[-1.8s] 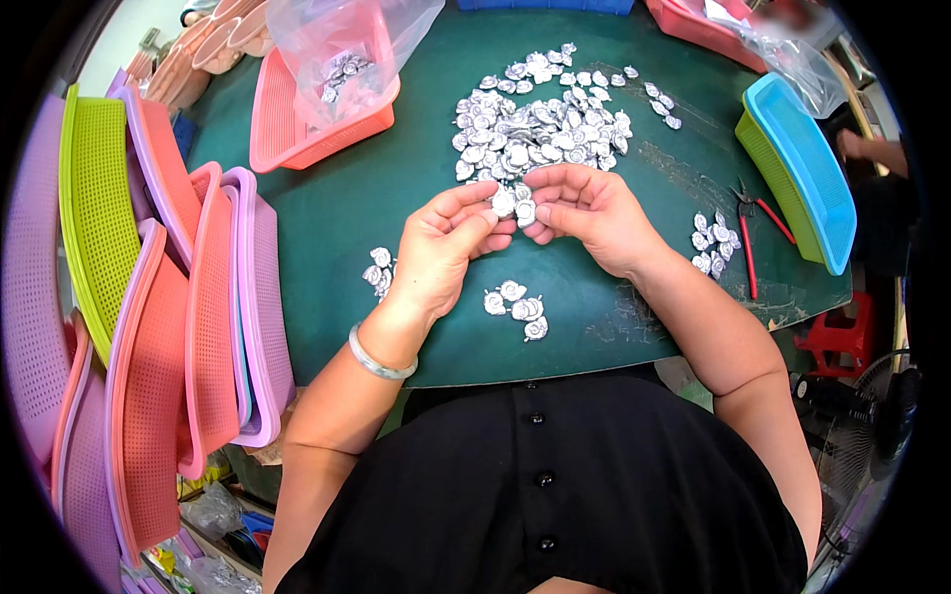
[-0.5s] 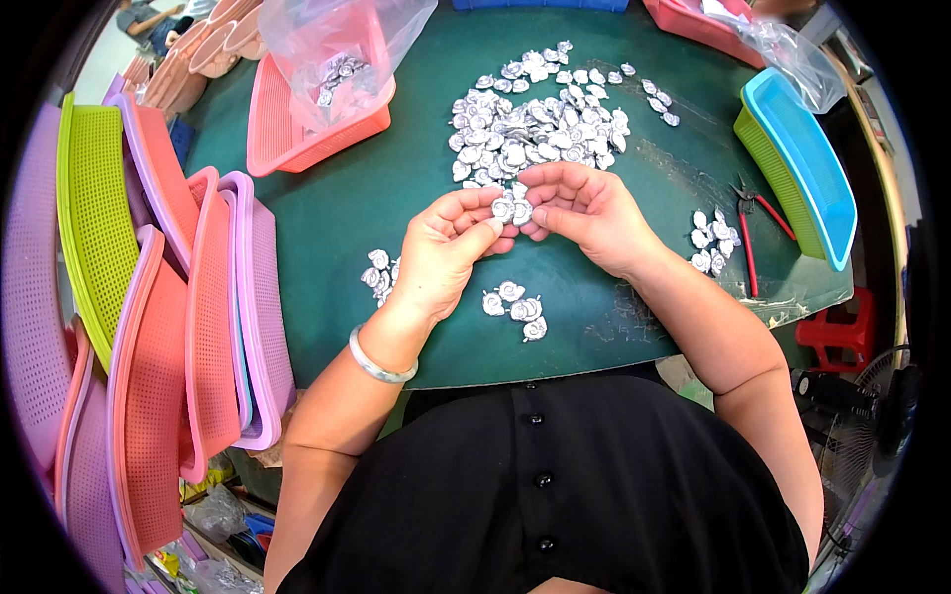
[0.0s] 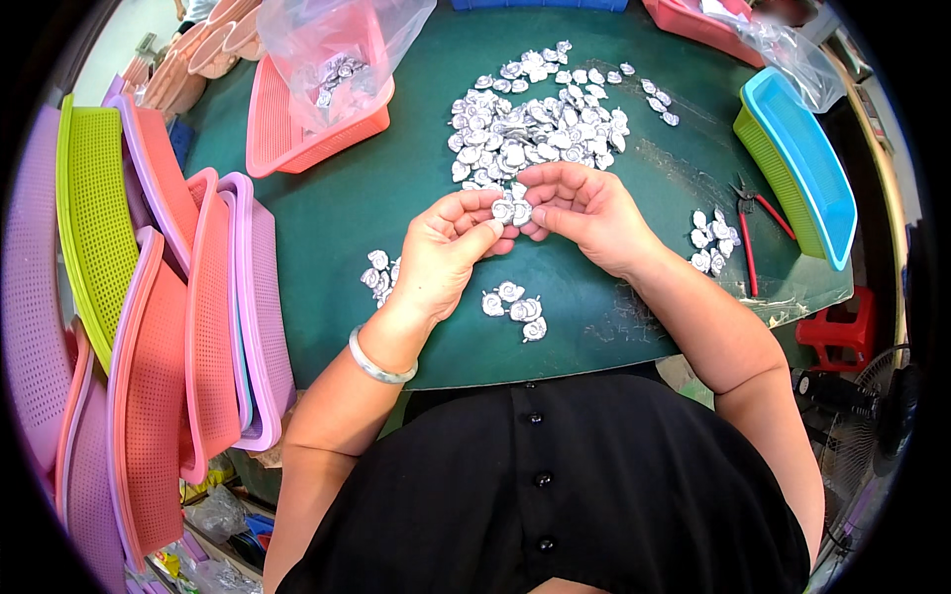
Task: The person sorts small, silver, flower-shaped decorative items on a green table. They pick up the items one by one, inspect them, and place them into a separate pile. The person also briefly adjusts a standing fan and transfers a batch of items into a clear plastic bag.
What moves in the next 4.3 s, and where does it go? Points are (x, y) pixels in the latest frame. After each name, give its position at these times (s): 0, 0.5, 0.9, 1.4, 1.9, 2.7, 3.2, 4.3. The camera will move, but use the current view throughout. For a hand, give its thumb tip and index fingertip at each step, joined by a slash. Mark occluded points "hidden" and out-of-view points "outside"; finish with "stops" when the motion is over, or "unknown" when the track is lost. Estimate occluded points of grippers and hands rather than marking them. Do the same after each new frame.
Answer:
right hand: (540, 212)/(519, 181) (536, 209)/(519, 180) (538, 209)/(519, 179) (540, 208)/(519, 181) (544, 210)/(520, 184) (537, 209)/(517, 191) (535, 208)/(519, 196) (536, 219)/(524, 201)

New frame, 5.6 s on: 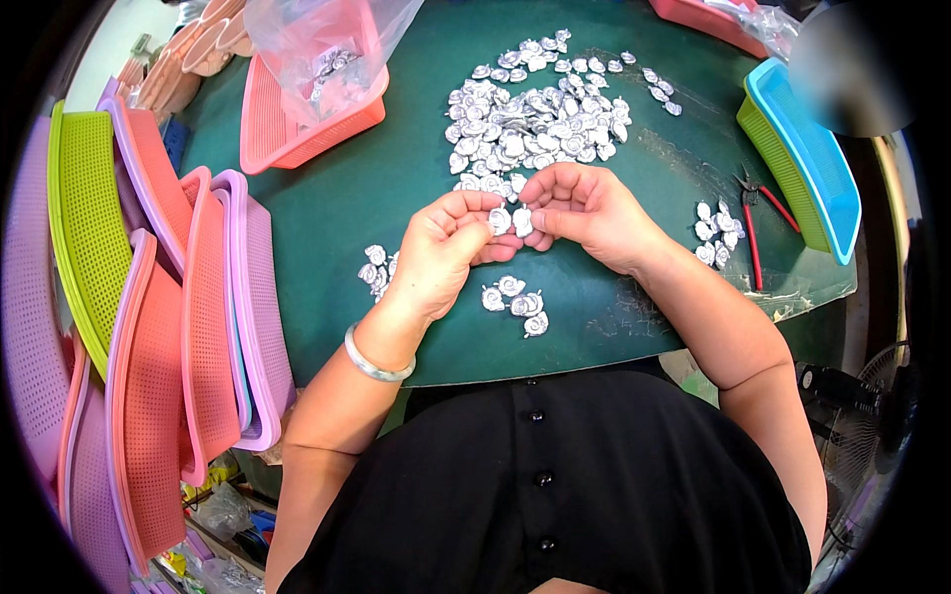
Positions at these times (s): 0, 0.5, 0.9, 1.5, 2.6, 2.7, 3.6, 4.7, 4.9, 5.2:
left hand: (489, 217)/(500, 203) (502, 234)/(507, 216) (513, 286)/(524, 261) (506, 276)/(523, 258) (463, 211)/(471, 202) (474, 216)/(481, 208) (494, 240)/(494, 230) (483, 259)/(485, 250) (488, 254)/(490, 245) (484, 249)/(488, 238)
right hand: (535, 216)/(523, 200) (540, 236)/(532, 224) (547, 254)/(536, 241) (491, 226)/(486, 206) (723, 386)/(730, 375) (728, 374)/(744, 364) (753, 344)/(746, 353) (759, 331)/(755, 334) (765, 343)/(758, 342) (780, 372)/(766, 375)

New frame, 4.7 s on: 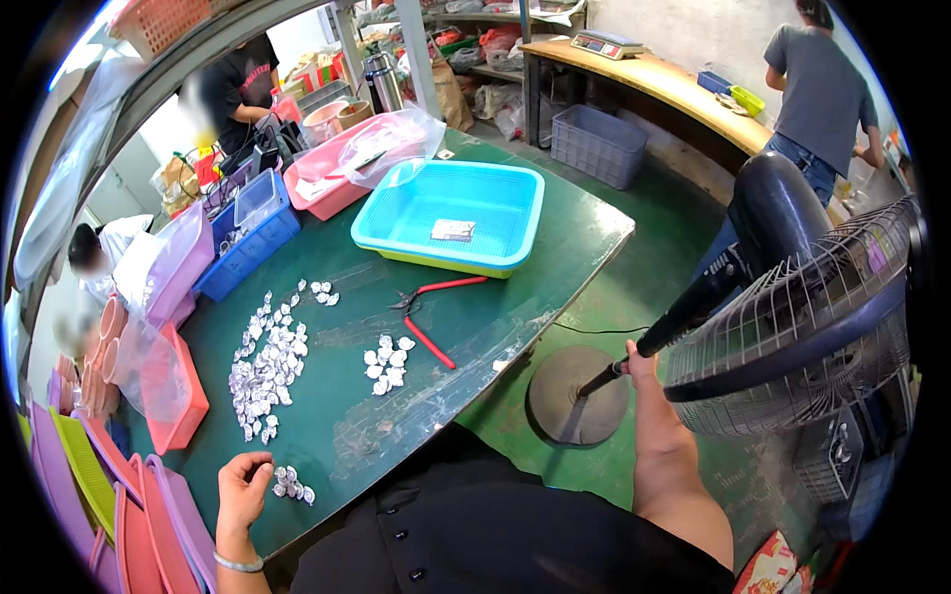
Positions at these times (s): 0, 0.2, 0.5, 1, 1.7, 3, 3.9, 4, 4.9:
black standing fan: (750, 275) (759, 311) (766, 366) (770, 432) (821, 392) (763, 380) (754, 379) (758, 389) (763, 431)
left hand: (268, 467)/(269, 461) (271, 463)/(273, 458) (269, 461)/(271, 454) (265, 465)/(267, 455) (253, 454)/(255, 440) (261, 485)/(261, 467) (253, 474)/(255, 460) (253, 471)/(256, 457) (257, 468)/(260, 455)
right hand: (631, 342)/(635, 345) (652, 340)/(650, 345) (682, 346)/(675, 361) (707, 361)/(697, 373) (728, 362)/(724, 373) (674, 383)/(671, 390) (691, 395)/(685, 408) (693, 401)/(685, 414) (701, 438)/(690, 449)

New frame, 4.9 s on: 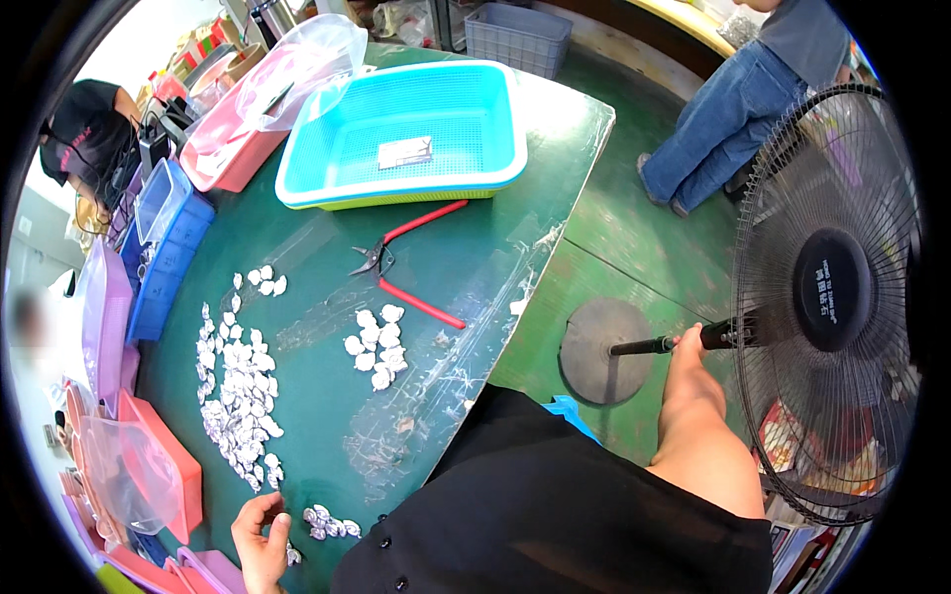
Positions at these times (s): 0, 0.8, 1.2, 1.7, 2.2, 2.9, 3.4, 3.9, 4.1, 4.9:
black standing fan: (780, 319) (785, 315) (781, 296) (770, 197) (772, 300) (826, 302) stops
left hand: (281, 518)/(276, 502) (292, 528)/(284, 511) (301, 522)/(289, 504) (304, 526)/(291, 509) (294, 539)/(285, 526) (273, 496)/(262, 481) (272, 477)/(264, 464) (257, 473)/(251, 463) (259, 472)/(252, 462) (258, 456)/(259, 440)
right hand: (700, 322)/(692, 334) (693, 320)/(692, 334) (688, 297)/(685, 306) (661, 265)/(659, 276) (686, 308)/(678, 318) (551, 371)/(559, 347) (545, 424)/(530, 409) (282, 445)/(258, 445) (285, 440)/(268, 441) (257, 432)/(241, 422)

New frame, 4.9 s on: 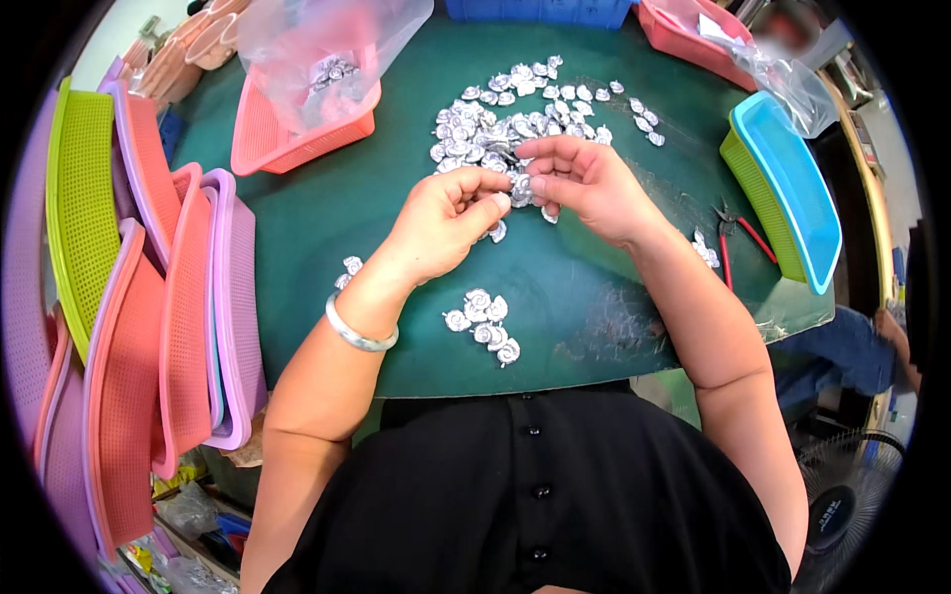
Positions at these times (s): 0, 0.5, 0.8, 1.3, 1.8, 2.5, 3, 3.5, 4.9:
silver flower-shaped piece: (520, 189) (509, 182) (512, 187) (514, 187) (515, 185) (486, 189) hidden hidden hidden
left hand: (506, 198)/(512, 188) (488, 179)/(495, 191) (491, 184)/(498, 195) (495, 189)/(501, 195) (498, 197)/(499, 197) (475, 177)/(481, 174) (494, 196)/(500, 186) (504, 201)/(512, 190) (500, 215)/(505, 220)
right hand: (534, 183)/(518, 157) (535, 186)/(512, 163) (535, 188)/(514, 156) (536, 186)/(517, 154) (534, 189)/(521, 138) (544, 196)/(521, 163) (537, 195)/(516, 157) (536, 180)/(525, 136) (526, 212)/(508, 182)

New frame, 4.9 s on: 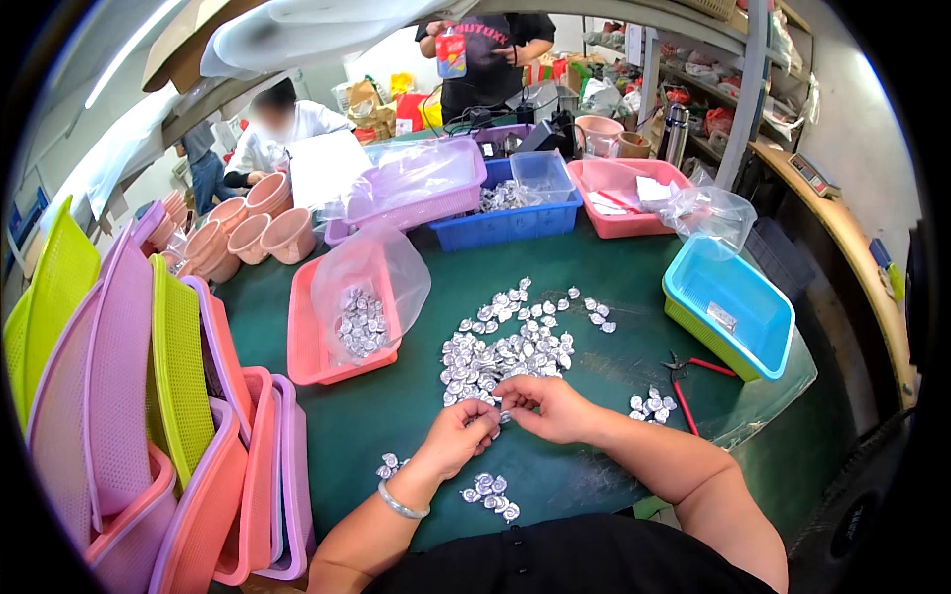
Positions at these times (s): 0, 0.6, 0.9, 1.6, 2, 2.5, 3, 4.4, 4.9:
silver flower-shaped piece: (501, 414) (502, 412) (498, 408) (497, 401) (499, 406) (501, 403) (502, 404) (481, 400) (484, 402)
left hand: (496, 417)/(500, 420) (495, 415)/(498, 420) (489, 411)/(491, 415) (485, 400)/(486, 403) (486, 400)/(488, 403) (484, 398)/(488, 405) (486, 401)/(490, 407) (467, 390)/(473, 388) (481, 401)/(487, 393)
right hand: (513, 413)/(497, 395) (515, 409)/(500, 391) (512, 408)/(499, 386) (514, 400)/(503, 374) (511, 406)/(500, 379) (514, 399)/(502, 377) (516, 399)/(504, 378) (527, 395)/(512, 368) (523, 403)/(510, 375)

